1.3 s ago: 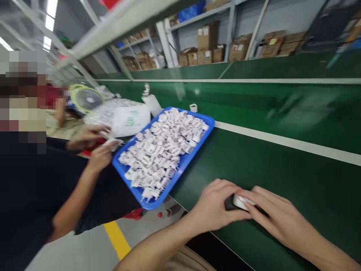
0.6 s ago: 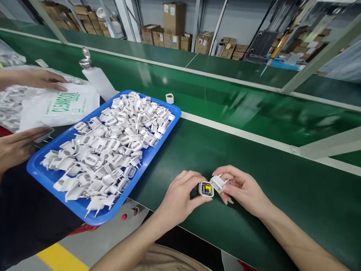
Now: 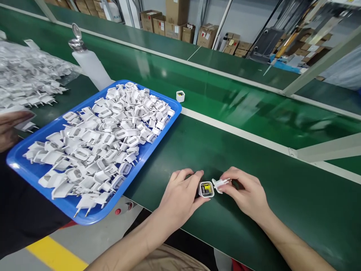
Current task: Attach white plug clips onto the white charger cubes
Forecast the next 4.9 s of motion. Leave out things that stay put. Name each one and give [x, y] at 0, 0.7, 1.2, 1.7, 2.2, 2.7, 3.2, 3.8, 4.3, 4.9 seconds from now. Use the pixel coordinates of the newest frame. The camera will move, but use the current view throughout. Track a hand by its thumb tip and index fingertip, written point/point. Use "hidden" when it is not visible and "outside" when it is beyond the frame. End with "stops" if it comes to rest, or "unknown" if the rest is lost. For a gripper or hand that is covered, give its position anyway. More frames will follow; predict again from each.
white charger cube: [206, 189] [202, 190] [202, 191] [203, 191] [201, 189] [204, 190] [202, 187] [203, 189] [190, 177] [187, 175]
white charger cube: [180, 96] [180, 96] [180, 96] [180, 96] [180, 96] [180, 96] [180, 96] [255, 125] [203, 169] [225, 179]
white two-pin plug clip: [219, 184] [206, 188] [205, 189] [205, 189] [204, 195] [219, 191] [234, 179] [260, 131] [220, 179] [250, 174]
left hand: [205, 195]/[204, 173] [207, 193]/[202, 185] [207, 192]/[201, 186] [206, 192]/[202, 186] [209, 199]/[206, 187] [208, 198]/[205, 188] [204, 193]/[206, 193] [206, 195]/[207, 176] [188, 181]/[191, 173] [224, 184]/[220, 177]
right hand: [216, 182]/[219, 182] [210, 187]/[207, 188] [209, 189]/[205, 191] [211, 190]/[205, 195] [207, 194]/[204, 194] [222, 190]/[222, 189] [237, 172]/[230, 172] [253, 119]/[261, 118] [206, 178]/[206, 157] [253, 175]/[247, 170]

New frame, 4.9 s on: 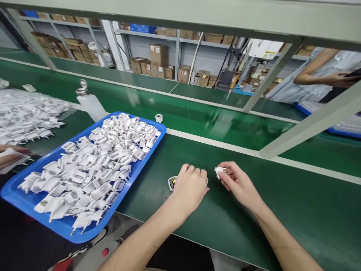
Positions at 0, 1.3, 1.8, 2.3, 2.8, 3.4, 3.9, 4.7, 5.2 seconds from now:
white charger cube: [206, 181] [203, 182] [208, 183] [216, 190] [216, 193] [215, 198] [271, 188] [286, 192] [286, 192]
white charger cube: [159, 118] [159, 118] [159, 118] [159, 118] [159, 118] [159, 118] [159, 118] [175, 129] [130, 181]
white two-pin plug clip: [219, 172] [200, 173] [208, 173] [225, 184] [224, 192] [228, 201] [296, 196] hidden hidden
left hand: [206, 186]/[201, 180] [214, 197]/[208, 197] [213, 195]/[209, 196] [212, 195]/[208, 192] unknown
right hand: [219, 171]/[218, 170] [213, 192]/[213, 193] [213, 190]/[214, 193] [215, 192]/[214, 190] [213, 195]/[216, 196] [216, 193]/[215, 197] [272, 183]/[276, 188] [185, 138]/[183, 131] [138, 153]/[141, 150]

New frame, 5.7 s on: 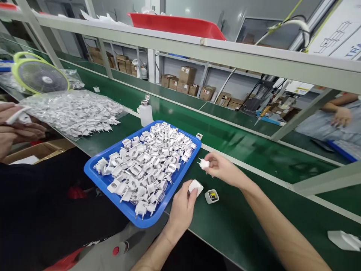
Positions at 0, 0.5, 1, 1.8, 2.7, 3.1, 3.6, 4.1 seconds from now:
white charger cube: [196, 187] [236, 217] [245, 217] [245, 221] [242, 222] [243, 221] [355, 246] [355, 246]
white charger cube: [199, 136] [199, 136] [199, 136] [199, 136] [199, 136] [199, 136] [199, 136] [236, 162]
white two-pin plug clip: [204, 163] [260, 199] [280, 194] [268, 206] [256, 208] [255, 212] hidden hidden
left hand: [195, 190]/[197, 184] [241, 223]/[238, 207] [245, 220]/[244, 211] [247, 225]/[242, 219] [251, 224]/[242, 220] [250, 225]/[241, 216] [246, 227]/[243, 212] [205, 193]/[213, 194]
right hand: [203, 170]/[204, 164] [253, 201]/[251, 198] [267, 198]/[264, 199] [259, 211]/[259, 214] [253, 216]/[252, 219] [254, 216]/[255, 224] [333, 216]/[341, 214] [231, 163]/[230, 161]

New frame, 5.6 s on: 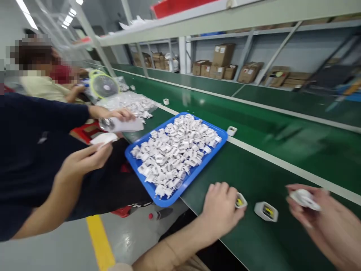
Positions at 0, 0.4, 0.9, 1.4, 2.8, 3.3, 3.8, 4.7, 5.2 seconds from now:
white charger cube: [240, 201] [238, 207] [238, 207] [239, 213] [241, 212] [242, 211] [241, 208] [243, 212] [244, 213]
white charger cube: [231, 131] [231, 131] [231, 131] [231, 131] [231, 131] [231, 131] [231, 131] outside [329, 179]
white two-pin plug clip: hidden [272, 230] [256, 245] [272, 239] [242, 207] [243, 206] [243, 203] [247, 213] [249, 212]
left hand: [243, 205]/[237, 200] [237, 209]/[235, 204] [238, 209]/[233, 204] [238, 212]/[237, 210] [245, 215]/[235, 213] [245, 215]/[237, 211] [247, 213]/[241, 207] [245, 215]/[250, 213] [247, 216]/[254, 212]

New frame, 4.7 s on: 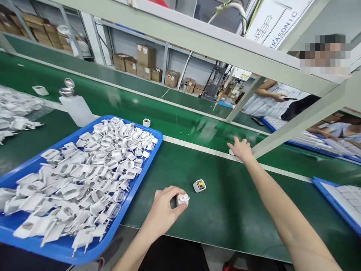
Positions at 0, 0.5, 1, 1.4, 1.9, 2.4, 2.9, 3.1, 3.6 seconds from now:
white charger cube: [182, 199] [183, 199] [183, 201] [180, 200] [242, 199] [256, 201] [256, 201] [256, 201] hidden
white charger cube: [232, 151] [217, 152] hidden hidden hidden [194, 147] [191, 176] [189, 194] hidden
white charger cube: [147, 123] [147, 123] [147, 123] [147, 123] [147, 123] [147, 123] [154, 183] [159, 196] hidden
white two-pin plug clip: [184, 198] [186, 197] [185, 198] [183, 198] [251, 200] [262, 201] [262, 201] [262, 201] hidden
left hand: [184, 200]/[187, 196] [185, 200]/[189, 194] [182, 204]/[182, 194] [182, 204]/[183, 194] [184, 207]/[183, 192] [181, 204]/[183, 191] [168, 193]/[161, 173] [168, 193]/[168, 177] [180, 202]/[182, 191]
right hand: [228, 142]/[233, 140] [217, 146]/[214, 144] [186, 198]/[187, 198] [188, 197]/[185, 198] [252, 200]/[254, 197] [184, 138]/[188, 131] [159, 183]/[157, 175] [164, 176]/[166, 165] [125, 182]/[126, 175]

